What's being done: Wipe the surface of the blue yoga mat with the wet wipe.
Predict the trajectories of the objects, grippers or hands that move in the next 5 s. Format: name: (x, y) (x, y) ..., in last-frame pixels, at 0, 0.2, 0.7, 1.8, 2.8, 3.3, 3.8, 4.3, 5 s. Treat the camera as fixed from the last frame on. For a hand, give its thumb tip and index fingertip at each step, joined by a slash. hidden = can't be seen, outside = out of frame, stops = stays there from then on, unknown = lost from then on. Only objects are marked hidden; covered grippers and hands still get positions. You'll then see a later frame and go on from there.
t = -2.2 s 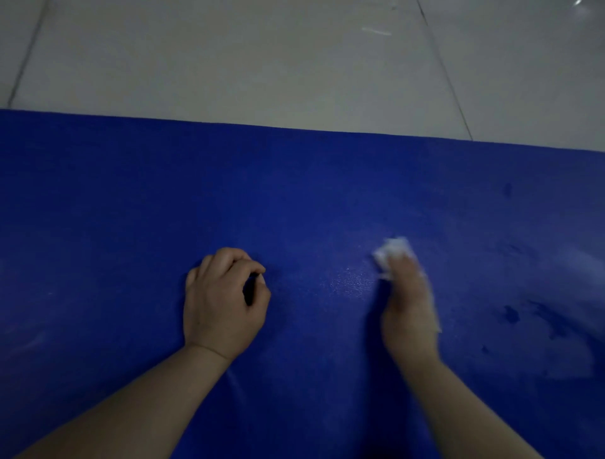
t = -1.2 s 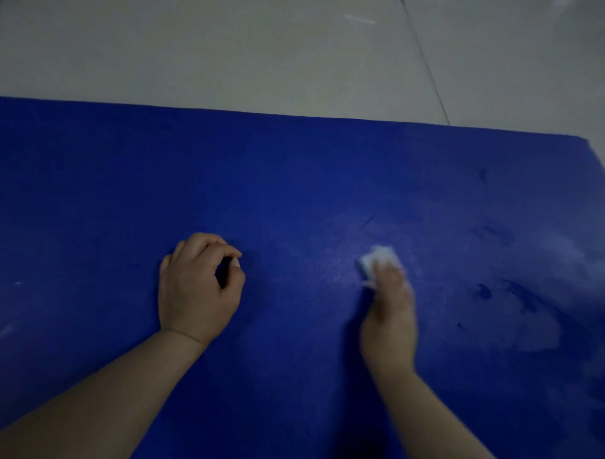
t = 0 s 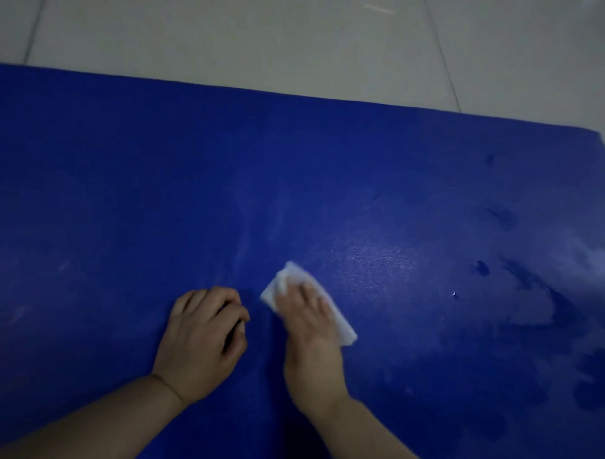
white wet wipe: (306, 299) (399, 274) (383, 224) (409, 280) (352, 245) (384, 303) (397, 364) (382, 371) (399, 351)
right hand: (305, 331)/(289, 283) (394, 309)/(391, 266) (398, 263)/(381, 217) (403, 300)/(398, 259) (354, 281)/(343, 239) (386, 359)/(383, 299) (376, 395)/(382, 339) (368, 398)/(374, 346) (394, 378)/(393, 333)

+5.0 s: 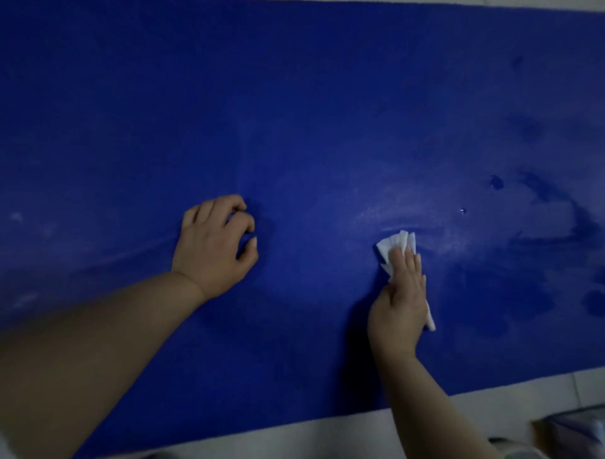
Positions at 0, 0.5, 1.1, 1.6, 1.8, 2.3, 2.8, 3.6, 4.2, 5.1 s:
white wet wipe: (403, 265) (271, 340) (281, 375) (250, 381) (428, 362) (364, 341) (284, 402) (314, 400) (322, 336) (419, 311)
left hand: (251, 237)/(244, 232) (215, 326)/(212, 291) stops
right hand: (397, 289)/(397, 249) (254, 384)/(234, 343) (282, 394)/(264, 364) (243, 410)/(223, 381) (406, 391)/(419, 343) (370, 373)/(356, 334) (303, 426)/(279, 404) (322, 422)/(296, 401) (329, 349)/(304, 333) (414, 351)/(401, 296)

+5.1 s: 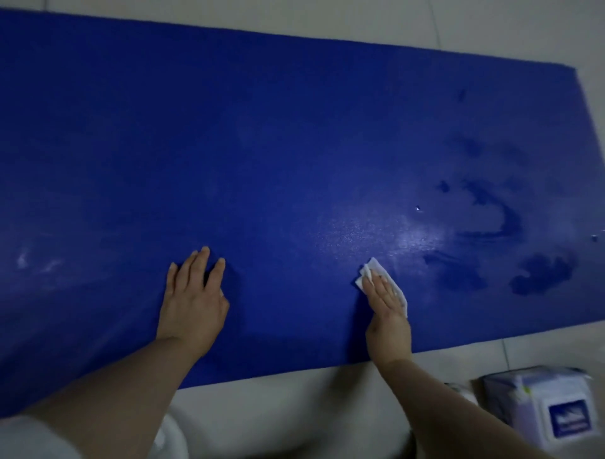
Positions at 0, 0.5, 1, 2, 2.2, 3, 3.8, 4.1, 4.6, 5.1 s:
white wet wipe: (382, 286) (377, 294) (395, 203) (437, 56) (399, 61) (432, 55) (436, 75) (445, 71) (472, 85) (463, 90)
left hand: (216, 292)/(212, 263) (263, 264)/(268, 273) (319, 201)/(320, 209) (373, 119)/(365, 99) (375, 113)/(363, 102) (377, 109)/(364, 100) (376, 110)/(362, 101) (376, 110)/(362, 99) (377, 109)/(363, 99) (379, 105)/(364, 97)
right hand: (377, 319)/(368, 273) (390, 307)/(371, 281) (404, 207)/(386, 200) (433, 85)/(436, 40) (391, 79)/(383, 42) (434, 83)/(420, 54) (426, 86)/(421, 52) (448, 101)/(434, 69) (466, 112)/(462, 81) (465, 123)/(456, 89)

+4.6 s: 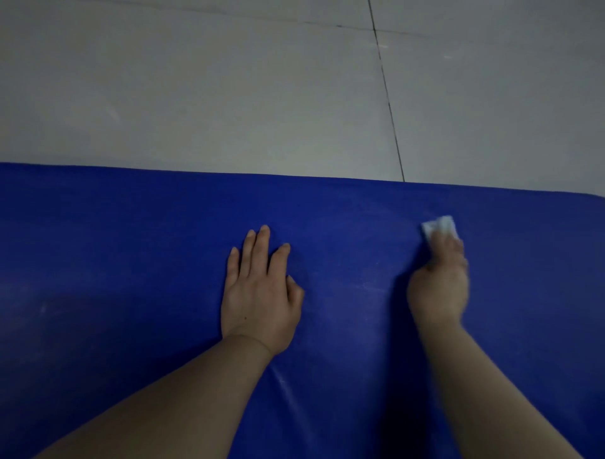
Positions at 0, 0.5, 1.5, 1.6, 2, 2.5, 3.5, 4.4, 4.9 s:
white wet wipe: (441, 235) (427, 243) (451, 255) (451, 254) (378, 287) (387, 297) (404, 321) (395, 337) (438, 378)
left hand: (286, 276)/(278, 249) (287, 272)/(280, 248) (255, 310)/(249, 281) (254, 315)/(248, 282) (252, 312)/(251, 279) (251, 313)/(251, 278) (251, 309)/(252, 274) (258, 344)/(250, 296) (247, 364)/(249, 329)
right hand: (436, 273)/(427, 227) (433, 291)/(417, 240) (442, 299)/(446, 249) (445, 302)/(448, 250) (387, 326)/(358, 276) (403, 355)/(379, 297) (419, 387)/(396, 318) (382, 360)/(373, 310) (419, 406)/(416, 347)

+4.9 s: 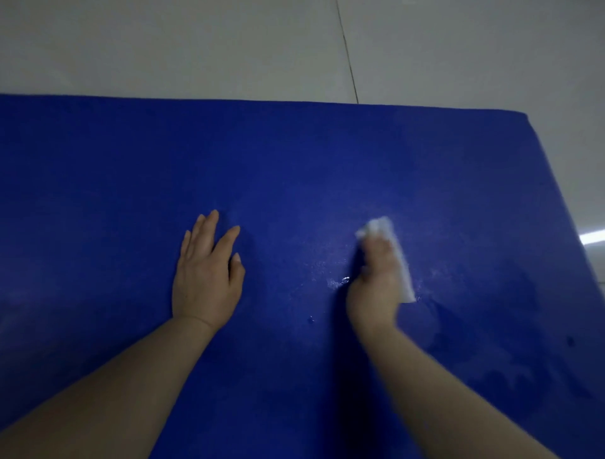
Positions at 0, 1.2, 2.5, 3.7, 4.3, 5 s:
white wet wipe: (386, 252) (304, 288) (427, 277) (278, 303) (315, 279) (335, 279)
left hand: (232, 254)/(231, 228) (223, 269)/(228, 246) (243, 317)/(227, 294) (229, 328)/(197, 292) stops
right hand: (371, 274)/(369, 233) (291, 324)/(281, 275) (432, 329)/(413, 269) (266, 333)/(273, 287) (280, 321)/(292, 281) (327, 242)/(334, 258)

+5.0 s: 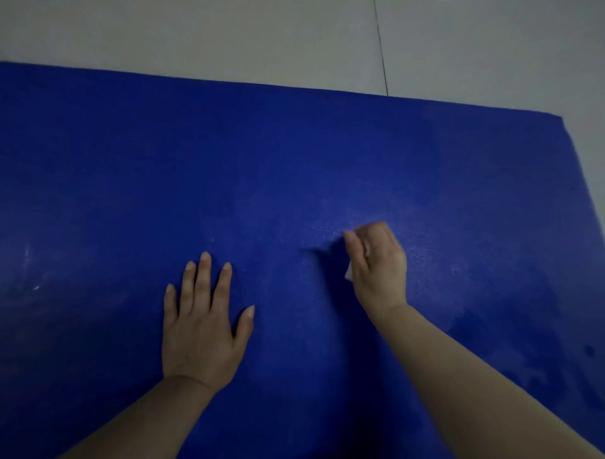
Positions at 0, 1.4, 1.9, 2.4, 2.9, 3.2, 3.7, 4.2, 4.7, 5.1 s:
white wet wipe: (355, 265) (305, 272) (338, 265) (369, 281) (427, 301) (303, 359) (281, 372) (305, 355) (361, 353) (421, 338)
left hand: (246, 303)/(220, 268) (247, 304)/(220, 268) (247, 304)/(221, 268) (246, 303)/(219, 269) (238, 321)/(218, 282) (225, 346)/(221, 314) (218, 355)/(222, 327) (210, 355)/(200, 322) (205, 388)/(211, 357) (194, 386)/(201, 358)
right hand: (351, 228)/(355, 245) (299, 285)/(300, 264) (329, 291)/(329, 265) (351, 309)/(356, 281) (413, 307)/(425, 282) (315, 388)/(301, 355) (293, 408)/(274, 370) (310, 411)/(302, 356) (359, 411)/(349, 359) (430, 378)/(417, 334)

